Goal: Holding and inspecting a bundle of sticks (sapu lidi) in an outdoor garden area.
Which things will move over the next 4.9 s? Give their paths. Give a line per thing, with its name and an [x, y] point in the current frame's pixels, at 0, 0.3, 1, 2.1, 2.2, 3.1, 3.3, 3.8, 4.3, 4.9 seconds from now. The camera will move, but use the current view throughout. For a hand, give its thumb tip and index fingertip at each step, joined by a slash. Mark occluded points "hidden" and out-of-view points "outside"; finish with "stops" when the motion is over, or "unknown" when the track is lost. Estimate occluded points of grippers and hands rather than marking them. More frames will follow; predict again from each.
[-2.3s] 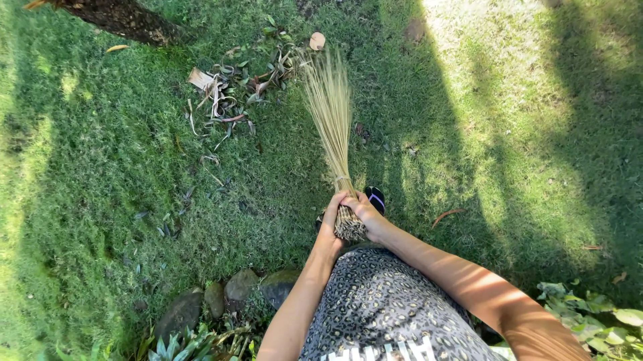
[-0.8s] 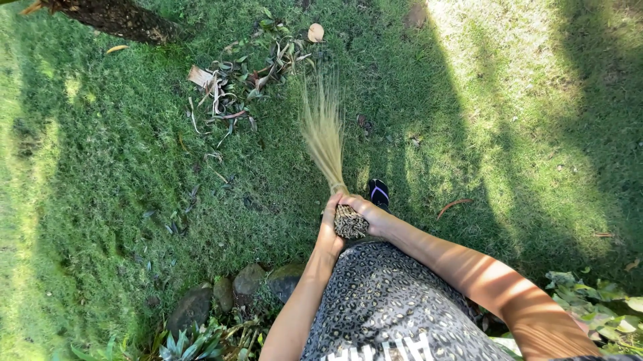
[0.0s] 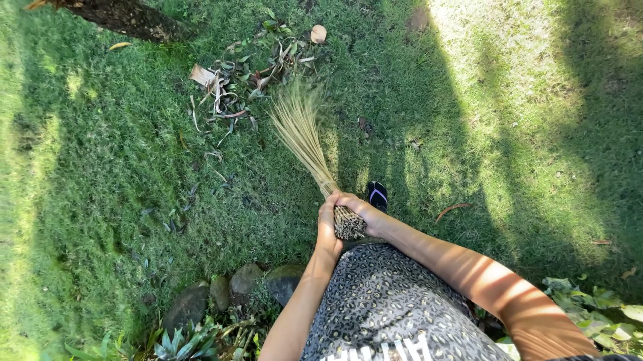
stick broom (sapu lidi): [316, 167] [323, 152] [310, 167] [310, 175] [303, 184] [297, 194] [298, 210] [295, 186] [300, 176] [326, 166]
left hand: [333, 195]/[340, 194] [331, 192]/[339, 189] [324, 196]/[334, 196] [319, 200]/[329, 198] [315, 203]/[324, 200] [310, 205]/[320, 212] [313, 210]/[323, 218] [304, 199]/[315, 208] [312, 192]/[320, 198] [337, 185]/[344, 190]
right hand: [338, 200]/[332, 200] [335, 197]/[335, 191] [326, 203]/[323, 207] [325, 203]/[322, 209] [321, 205]/[317, 214] [318, 209]/[314, 216] [315, 216]/[312, 224] [310, 204]/[306, 210] [315, 196]/[310, 201] [343, 190]/[336, 197]

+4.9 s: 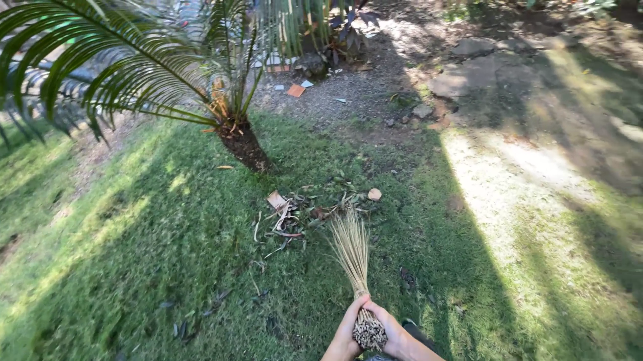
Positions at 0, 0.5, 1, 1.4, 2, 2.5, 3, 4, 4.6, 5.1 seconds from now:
stick broom (sapu lidi): [358, 278] [368, 272] [378, 282] [382, 289] [380, 288] [375, 285] [365, 288] [348, 309] [344, 323] [343, 332]
left hand: [363, 296]/[368, 302] [378, 293]/[386, 297] [390, 297]/[396, 301] [393, 305]/[398, 308] [395, 299]/[400, 306] [382, 295]/[390, 305] [374, 301]/[380, 310] [366, 333]/[370, 341] [358, 334]/[364, 341] [366, 351]/outside
right hand: [367, 303]/[360, 308] [384, 301]/[377, 305] [426, 330]/[397, 306] [419, 339]/[400, 311] [399, 309]/[391, 314] [388, 306]/[382, 307] [374, 310]/[366, 316] [369, 342]/[358, 348] [359, 343]/[352, 349] outside

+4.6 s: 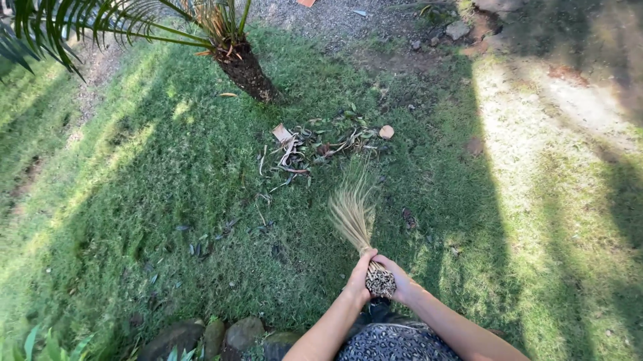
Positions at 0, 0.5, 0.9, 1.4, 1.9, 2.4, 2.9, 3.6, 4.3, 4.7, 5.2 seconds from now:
stick broom (sapu lidi): [361, 239] [360, 247] [363, 230] [357, 236] [352, 256] [350, 237] [348, 239] [351, 246] [368, 230] [368, 237] [377, 240]
left hand: [374, 249]/[379, 255] [381, 263]/[391, 275] [380, 252]/[387, 258] [369, 249]/[376, 254] [373, 271]/[380, 279] [370, 265]/[378, 271] [363, 253]/[369, 258] [365, 262]/[374, 271] [380, 246]/[389, 256] [380, 253]/[386, 263] [396, 260]/[406, 276]
right hand: [375, 256]/[367, 261] [377, 273]/[370, 279] [383, 261]/[374, 267] [372, 255]/[364, 260] [371, 279]/[365, 286] [373, 273]/[364, 275] [366, 260]/[358, 264] [368, 269]/[360, 274] [383, 255]/[374, 259] [377, 261]/[371, 263] [393, 271]/[385, 275]

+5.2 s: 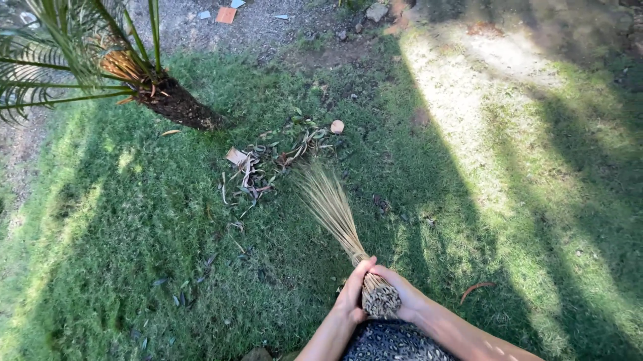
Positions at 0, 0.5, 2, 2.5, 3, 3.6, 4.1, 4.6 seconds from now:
stick broom (sapu lidi): [351, 244] [351, 233] [340, 242] [340, 229] [334, 224] [338, 219] [343, 231] [344, 238]
left hand: [373, 258]/[386, 270] [367, 248]/[376, 253] [343, 254]/[349, 258] [343, 249]/[355, 253] [338, 244]/[347, 248] [342, 241]/[351, 245] [348, 246]/[354, 247] [349, 246]/[357, 248]
right hand: [374, 268]/[367, 274] [370, 257]/[361, 264] [343, 260]/[340, 266] [345, 256]/[340, 259] [343, 251]/[338, 255] [346, 249]/[340, 251] [353, 250]/[347, 254] [351, 254]/[345, 258]

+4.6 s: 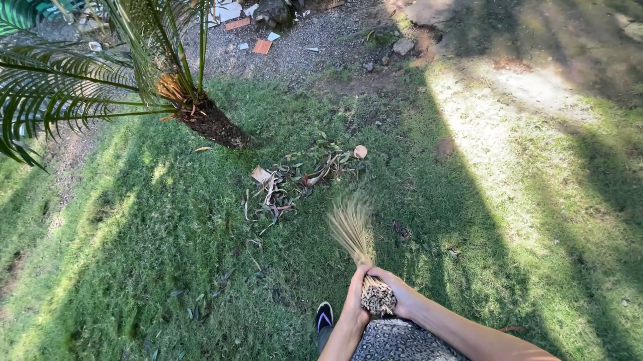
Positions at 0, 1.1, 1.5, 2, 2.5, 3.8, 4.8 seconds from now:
stick broom (sapu lidi): [362, 255] [370, 255] [371, 241] [369, 241] [366, 249] [365, 245] [368, 258]

